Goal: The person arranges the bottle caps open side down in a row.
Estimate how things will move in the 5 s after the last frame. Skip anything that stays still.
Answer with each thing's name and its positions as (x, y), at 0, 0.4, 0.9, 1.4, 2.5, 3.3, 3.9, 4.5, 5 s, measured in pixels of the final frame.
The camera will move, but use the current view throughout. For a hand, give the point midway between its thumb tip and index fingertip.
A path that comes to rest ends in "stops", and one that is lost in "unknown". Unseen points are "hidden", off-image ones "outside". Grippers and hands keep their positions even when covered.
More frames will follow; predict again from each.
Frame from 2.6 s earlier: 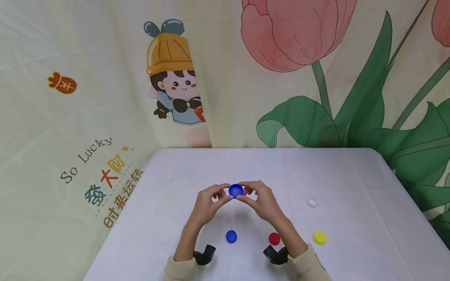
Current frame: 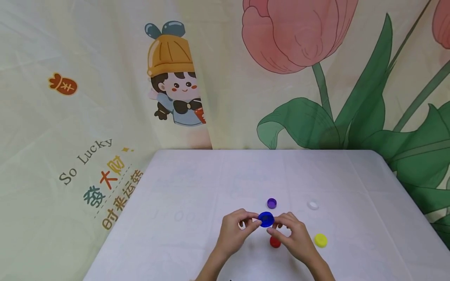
dark blue bottle cap: (266, 219) (268, 224) (267, 226) (270, 223) (252, 206) (239, 197) (237, 202) stops
left hand: (250, 218) (252, 223) (253, 224) (253, 221) (237, 206) (225, 198) (223, 202) (244, 182) (256, 200)
right hand: (256, 225) (260, 222) (259, 222) (259, 219) (242, 205) (228, 196) (227, 201) (247, 179) (264, 198)

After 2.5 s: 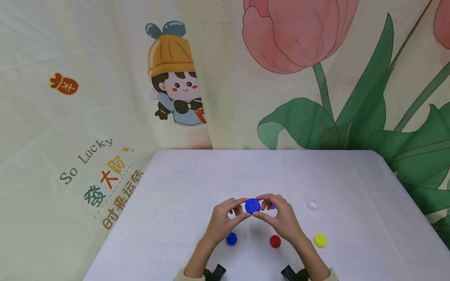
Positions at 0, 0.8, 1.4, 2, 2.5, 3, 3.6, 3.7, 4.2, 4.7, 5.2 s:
dark blue bottle cap: (252, 206) (239, 197) (237, 202) stops
left hand: (238, 205) (225, 198) (223, 202) (245, 182) (256, 199) (259, 203) stops
right hand: (242, 204) (229, 196) (228, 201) (247, 179) (264, 198) (262, 204) (265, 203) stops

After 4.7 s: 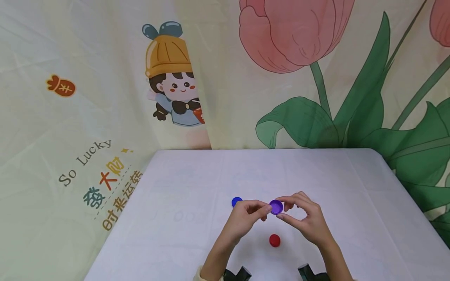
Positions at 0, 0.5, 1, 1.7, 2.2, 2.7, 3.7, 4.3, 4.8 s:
left hand: (259, 207) (258, 205) (259, 207) (260, 209) (261, 211) (262, 213) (262, 200) (260, 204) (272, 194)
right hand: (265, 206) (264, 205) (266, 205) (266, 209) (266, 212) (266, 212) (265, 201) (265, 206) (282, 197)

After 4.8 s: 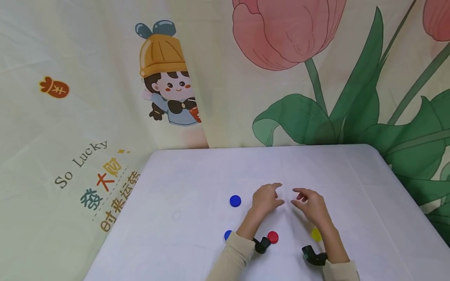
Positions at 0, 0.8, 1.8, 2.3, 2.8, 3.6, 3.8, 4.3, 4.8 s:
white bottle cap: (309, 200) (309, 200) (306, 190) (298, 194) (293, 196) (290, 198) (289, 197) (288, 196) (290, 200)
left hand: (269, 192) (293, 197) (290, 190) (281, 195) (275, 194) (272, 197) (272, 196) (273, 197) (276, 200)
right hand: (279, 194) (299, 199) (294, 190) (286, 195) (281, 197) stops

